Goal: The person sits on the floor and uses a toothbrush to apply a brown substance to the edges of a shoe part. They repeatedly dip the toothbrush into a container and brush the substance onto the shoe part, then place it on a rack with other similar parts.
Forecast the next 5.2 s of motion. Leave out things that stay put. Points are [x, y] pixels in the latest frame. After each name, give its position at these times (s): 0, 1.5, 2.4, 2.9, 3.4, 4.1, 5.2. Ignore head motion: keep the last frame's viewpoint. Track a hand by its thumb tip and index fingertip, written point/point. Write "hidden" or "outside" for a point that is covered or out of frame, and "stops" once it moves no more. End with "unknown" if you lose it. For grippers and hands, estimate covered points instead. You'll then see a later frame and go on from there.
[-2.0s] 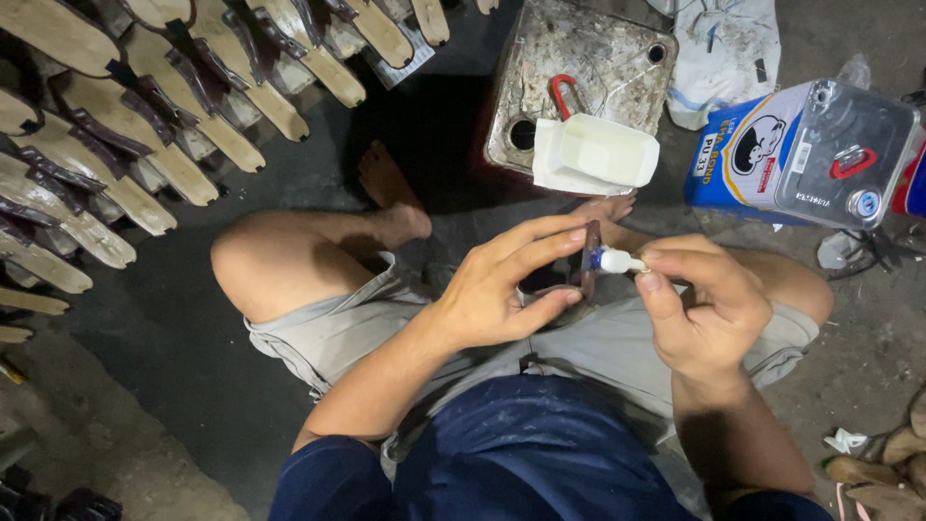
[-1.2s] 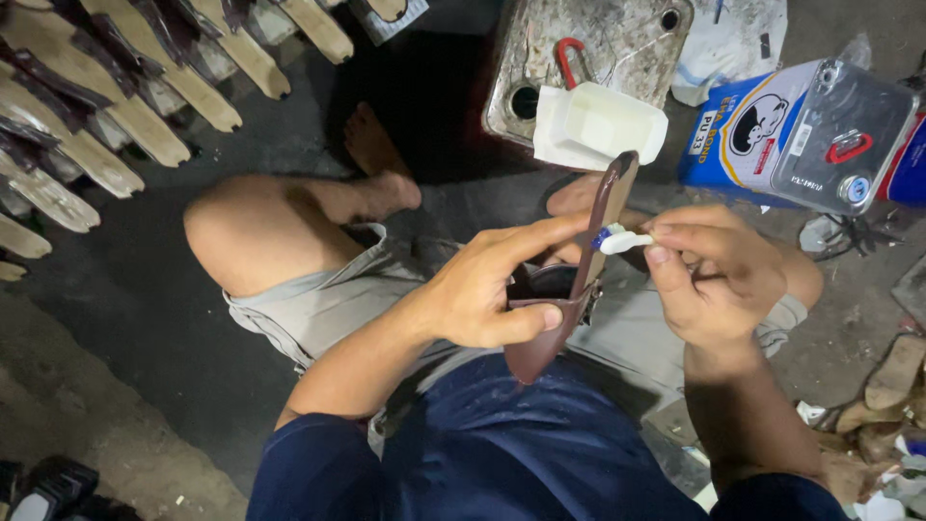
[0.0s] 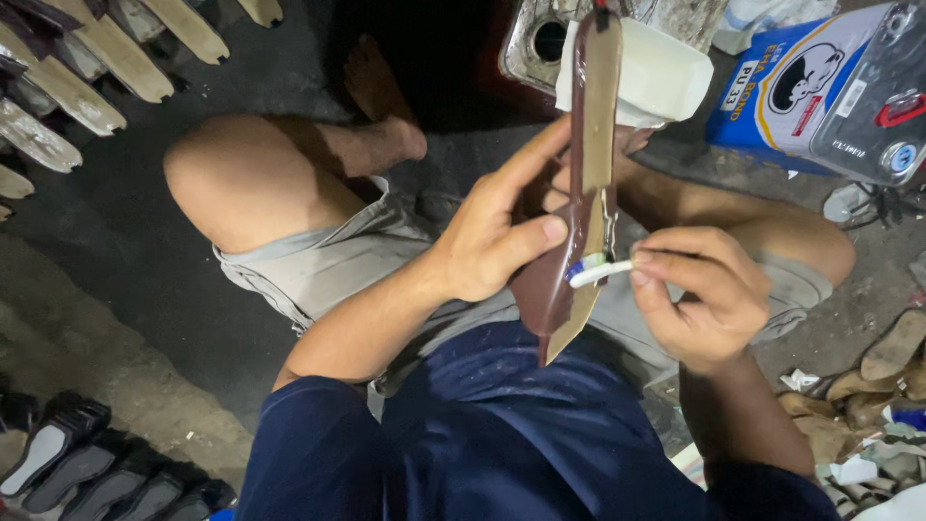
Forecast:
white toothbrush with blue bristles: [605, 269] [815, 241] hidden hidden hidden outside [711, 95]
brown sandal upper with tan insole: [582, 217] [550, 223] hidden hidden outside hidden hidden
brown sandal upper with tan insole: hidden hidden hidden hidden hidden outside [541, 119]
left hand: [558, 227]/[563, 118] [531, 138]/[611, 159] [480, 62]/[524, 49] [477, 52]/[517, 45] [483, 66]/[511, 60] [461, 140]/[425, 7] [568, 177]/[509, 83]
right hand: [636, 258]/[648, 255] [687, 238]/[749, 219] unknown

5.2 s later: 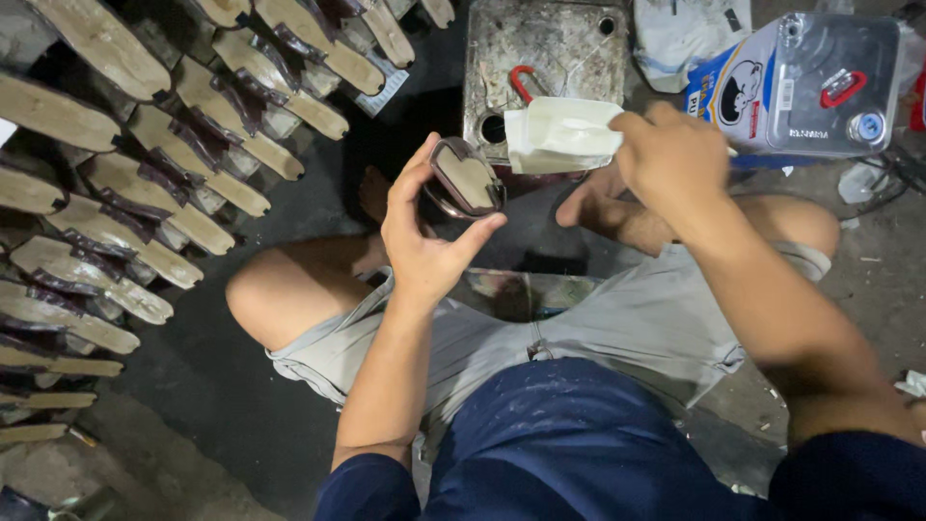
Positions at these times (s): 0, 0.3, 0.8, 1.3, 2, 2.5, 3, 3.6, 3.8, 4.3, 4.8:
white toothbrush with blue bristles: [608, 130] [623, 195] [550, 223] [554, 224] [559, 253] [565, 253] [563, 258] [569, 247] [560, 260] [569, 284] [547, 273]
brown sandal upper with tan insole: [466, 179] [484, 203] [495, 192] [495, 197] [511, 213] [516, 247] [520, 247] [529, 279] [527, 288] [518, 290] [489, 279]
left hand: [503, 217]/[432, 160] [516, 243]/[458, 200] [527, 250]/[504, 240] [525, 251]/[510, 246] [535, 274]/[505, 242] [541, 297]/[493, 230] [538, 306]/[493, 207] [529, 325]/[508, 213] [520, 326]/[506, 205] [503, 315]/[502, 209] [459, 271]/[483, 198]
right hand: [613, 132]/[609, 117] [638, 208]/[632, 191] [575, 247]/[574, 230] [579, 244]/[580, 229] [580, 259]/[584, 248] [588, 251]/[594, 240] [582, 258]/[590, 247] [594, 241]/[601, 234] [585, 248]/[592, 242] [593, 265]/[594, 259] [575, 261]/[577, 255]

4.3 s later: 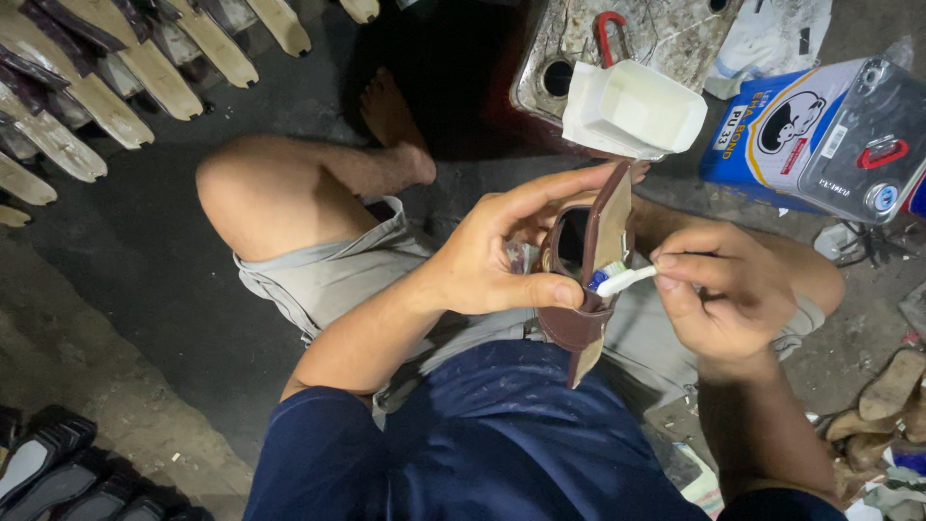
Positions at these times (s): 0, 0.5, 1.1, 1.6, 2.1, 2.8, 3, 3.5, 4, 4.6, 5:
white toothbrush with blue bristles: [629, 278] [609, 259] [617, 257] [605, 283] [640, 180] [671, 111] [704, 133] [635, 228] [646, 235] [659, 214] [668, 209]
brown sandal upper with tan insole: [593, 275] [570, 256] [569, 264] [572, 265] [565, 276] [574, 191] [575, 200] [594, 240] [600, 247] [599, 238] [602, 238]
left hand: [572, 300]/[597, 178] [546, 240]/[581, 159] [553, 255]/[588, 167] [544, 255]/[584, 172] [536, 207]/[588, 179] [529, 137]/[558, 101] [530, 155]/[549, 97] [574, 226]/[583, 136] [587, 238]/[589, 143] [591, 238]/[586, 139] [594, 242]/[583, 143]
right hand: [662, 264]/[669, 259] [643, 254]/[654, 251] [658, 259]/[663, 244] [648, 265]/[650, 253] [680, 213]/[683, 198] [687, 115]/[687, 111] [712, 143]/[714, 139] [668, 236]/[676, 222] [682, 239]/[689, 221] [698, 220]/[704, 208] [706, 214]/[714, 203]

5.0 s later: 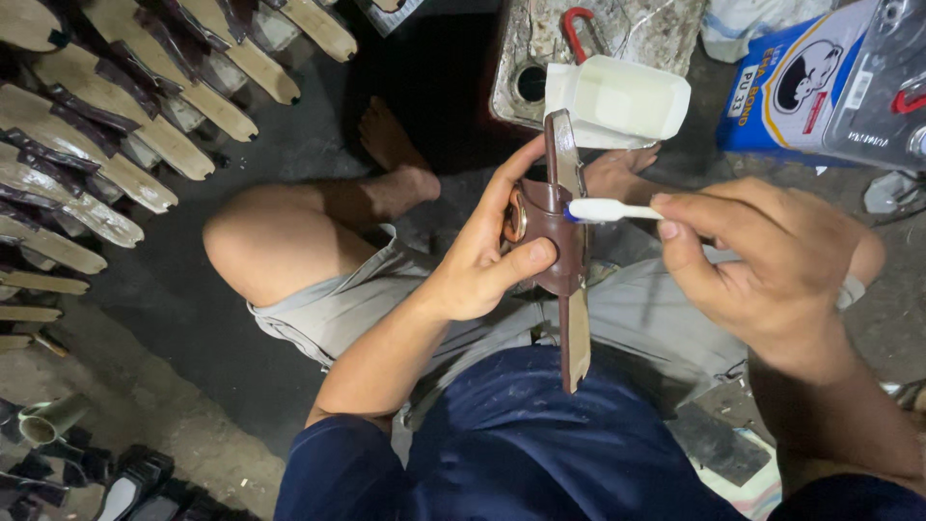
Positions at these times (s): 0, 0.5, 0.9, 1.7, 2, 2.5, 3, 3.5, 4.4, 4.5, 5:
white toothbrush with blue bristles: [622, 211] [610, 245] [592, 246] [593, 250] [597, 251] [595, 247] [592, 252] [643, 369] [645, 99] [650, 107] [586, 235]
brown sandal upper with tan insole: [564, 246] [557, 239] [543, 229] [541, 219] [541, 219] [541, 218] [539, 218] [540, 198] [511, 160] [513, 169] [540, 200]
left hand: [551, 254]/[538, 149] [530, 232]/[516, 142] [510, 213]/[484, 130] [502, 204]/[474, 124] [508, 211]/[476, 123] [505, 201]/[474, 125] [500, 198]/[474, 125] [480, 161]/[485, 112] [545, 191]/[484, 115] [547, 197]/[489, 128] [554, 221]/[522, 212]
right hand: [662, 212]/[667, 201] [648, 236]/[656, 225] [623, 248]/[633, 237] [625, 248]/[633, 239] [632, 257]/[639, 245] [629, 254]/[641, 244] [628, 256]/[638, 246] [614, 317]/[650, 290] [659, 104]/[655, 95] [667, 110]/[667, 101] [611, 255]/[610, 239]

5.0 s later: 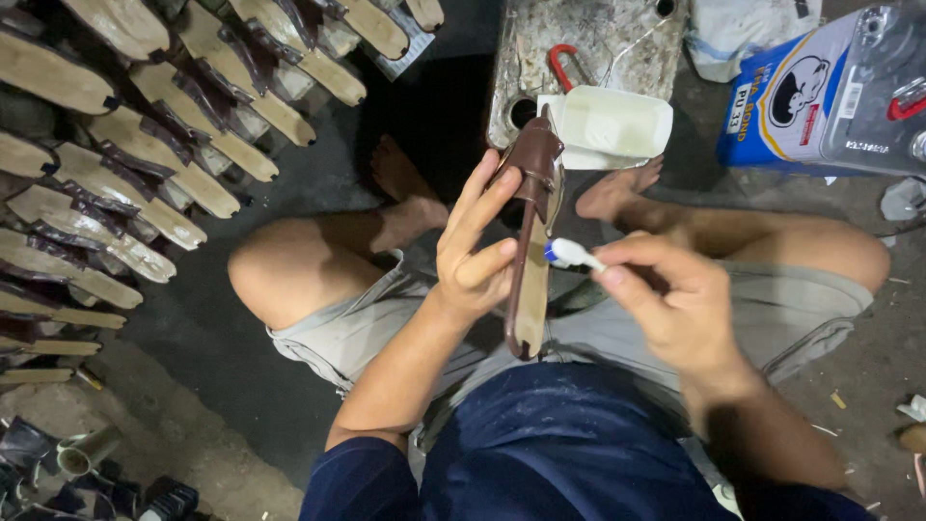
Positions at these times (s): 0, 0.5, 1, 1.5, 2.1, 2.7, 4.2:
white toothbrush with blue bristles: [582, 256] [569, 274] [579, 295] [606, 226] [618, 228] [620, 240] [615, 238]
brown sandal upper with tan insole: [532, 224] [537, 217] [534, 206] [567, 236] [581, 240] [584, 237] [569, 262]
left hand: [549, 244]/[513, 235] [541, 228]/[522, 223] [544, 216]/[517, 203] [568, 264]/[550, 219] [578, 279]/[567, 222] [581, 294]/[571, 214] [549, 298]/[565, 207]
right hand: [607, 274]/[604, 259] [595, 283]/[596, 269] [601, 292]/[607, 281] [630, 244]/[635, 229] [648, 240]/[652, 226] stops

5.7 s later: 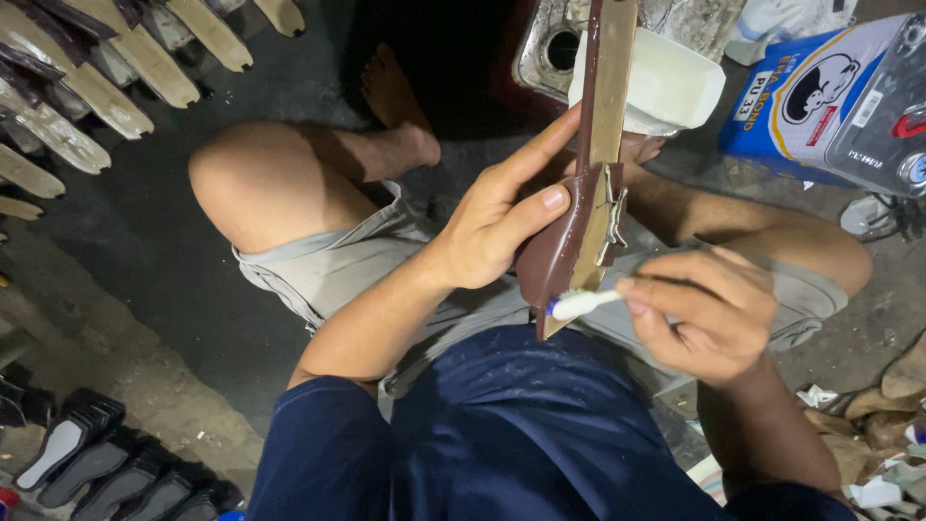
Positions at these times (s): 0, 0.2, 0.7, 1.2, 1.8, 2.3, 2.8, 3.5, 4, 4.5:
white toothbrush with blue bristles: [587, 301] [609, 252] [711, 219] [561, 335] outside hidden hidden outside [858, 28] [814, 56]
brown sandal upper with tan insole: [587, 188] [590, 194] [584, 211] [556, 262] outside hidden hidden hidden outside outside
left hand: [564, 196]/[573, 116] [562, 194]/[575, 116] [562, 181]/[604, 136] [550, 147]/[632, 151] [542, 110]/[561, 99] [567, 143]/[550, 119] [578, 158]/[566, 123] [556, 212]/[534, 215] unknown
right hand: [632, 293]/[630, 280] [646, 244]/[654, 239] [725, 237]/[740, 224] [595, 325]/[584, 285] [743, 40]/outside outside outside [801, 7]/[791, 29] [794, 66]/[797, 41] [753, 79]/[751, 99]

